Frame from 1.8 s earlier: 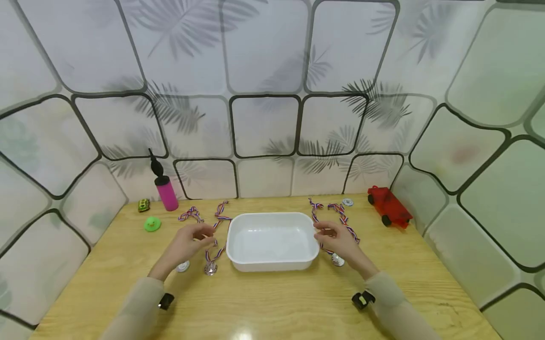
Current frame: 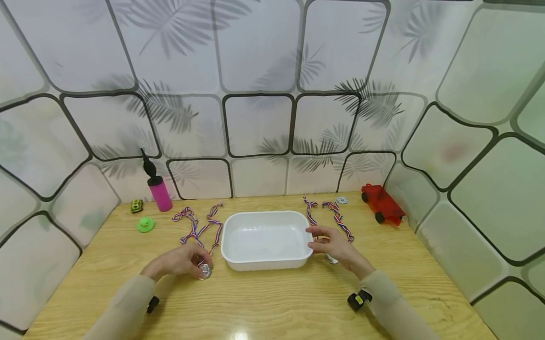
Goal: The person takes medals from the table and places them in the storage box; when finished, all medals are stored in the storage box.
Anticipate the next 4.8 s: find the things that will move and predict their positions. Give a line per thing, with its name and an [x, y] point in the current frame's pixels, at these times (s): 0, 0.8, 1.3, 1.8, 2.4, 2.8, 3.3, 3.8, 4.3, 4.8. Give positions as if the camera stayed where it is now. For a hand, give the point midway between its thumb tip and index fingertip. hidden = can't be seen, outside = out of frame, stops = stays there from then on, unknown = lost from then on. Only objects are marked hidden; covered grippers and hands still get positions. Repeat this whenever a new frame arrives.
silver medal with striped ribbon: [204, 270] [204, 238] [203, 219] [199, 209] [200, 181] [203, 166] [222, 152] [257, 170] [275, 193] [284, 210]
left hand: [209, 272] [209, 237] [206, 218] [204, 208] [203, 181] [206, 165] [227, 152] [258, 171] [276, 193] [284, 209]

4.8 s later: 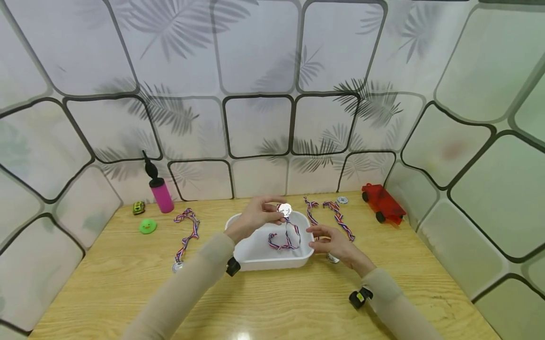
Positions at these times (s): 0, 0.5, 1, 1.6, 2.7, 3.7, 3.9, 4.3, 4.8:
silver medal with striped ribbon: [284, 210] [287, 227] [286, 233] [285, 242] stops
left hand: [285, 209] [285, 226] [285, 234] [285, 243] [280, 238] [247, 224] [231, 223] [211, 229] [193, 235]

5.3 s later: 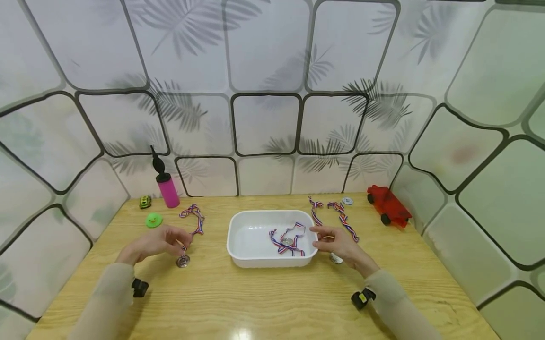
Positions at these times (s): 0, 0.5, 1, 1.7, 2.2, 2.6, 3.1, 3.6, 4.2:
silver medal with striped ribbon: [182, 261] [182, 261] [184, 258] [191, 254] [194, 241] [199, 223] [199, 201] [205, 187] [210, 171]
left hand: [188, 246] [185, 259] [187, 259] [195, 253] [199, 241] [202, 222] [203, 201] [208, 186] [213, 171]

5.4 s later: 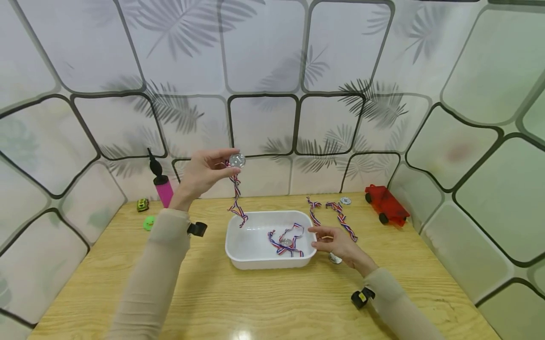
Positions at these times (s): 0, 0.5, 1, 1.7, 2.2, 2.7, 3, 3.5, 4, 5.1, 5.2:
silver medal with striped ribbon: [237, 161] [256, 192] [259, 205] [266, 226] [268, 235] [271, 240] stops
left hand: [239, 162] [259, 192] [262, 205] [268, 226] [270, 235] [272, 240] [272, 239] [268, 230] [261, 225] [233, 236] [233, 237]
right hand: [311, 237] [311, 237] [311, 237] [311, 237] [311, 237] [310, 237] [311, 237] [310, 237] [314, 236] [348, 235] [351, 237]

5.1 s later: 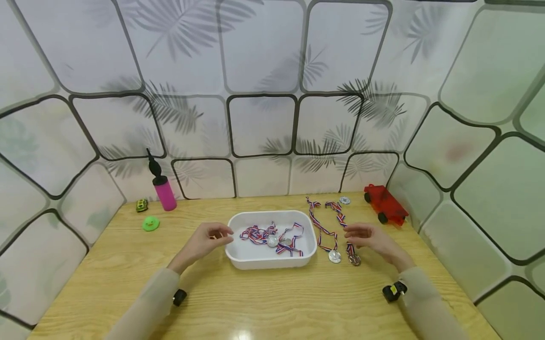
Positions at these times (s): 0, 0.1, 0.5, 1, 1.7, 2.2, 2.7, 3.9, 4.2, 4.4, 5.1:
silver medal with striped ribbon: [355, 260] [355, 260] [355, 260] [355, 260] [353, 258] [352, 256] [354, 255] [356, 208] [348, 200] [345, 195] [327, 182]
right hand: [347, 234] [350, 236] [353, 248] [352, 256] [351, 259] [349, 257] [349, 251] [354, 208] [348, 200] [344, 194] [326, 181]

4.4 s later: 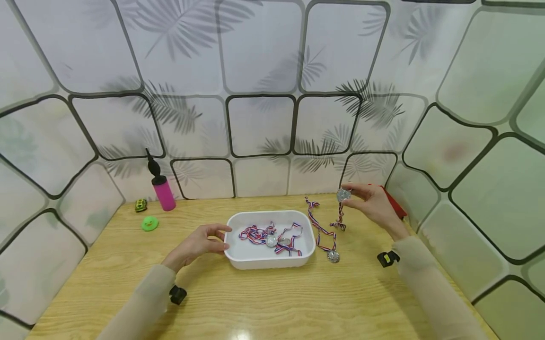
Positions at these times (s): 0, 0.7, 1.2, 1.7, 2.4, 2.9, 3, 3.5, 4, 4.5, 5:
silver medal with striped ribbon: [343, 195] [326, 182] [316, 174] [302, 184] [277, 206] [265, 218] [263, 219] [260, 231] [259, 240] stops
right hand: [342, 194] [325, 181] [316, 175] [301, 185] [274, 205] [263, 218] [261, 219] [257, 232] [259, 239] [261, 239] [271, 229]

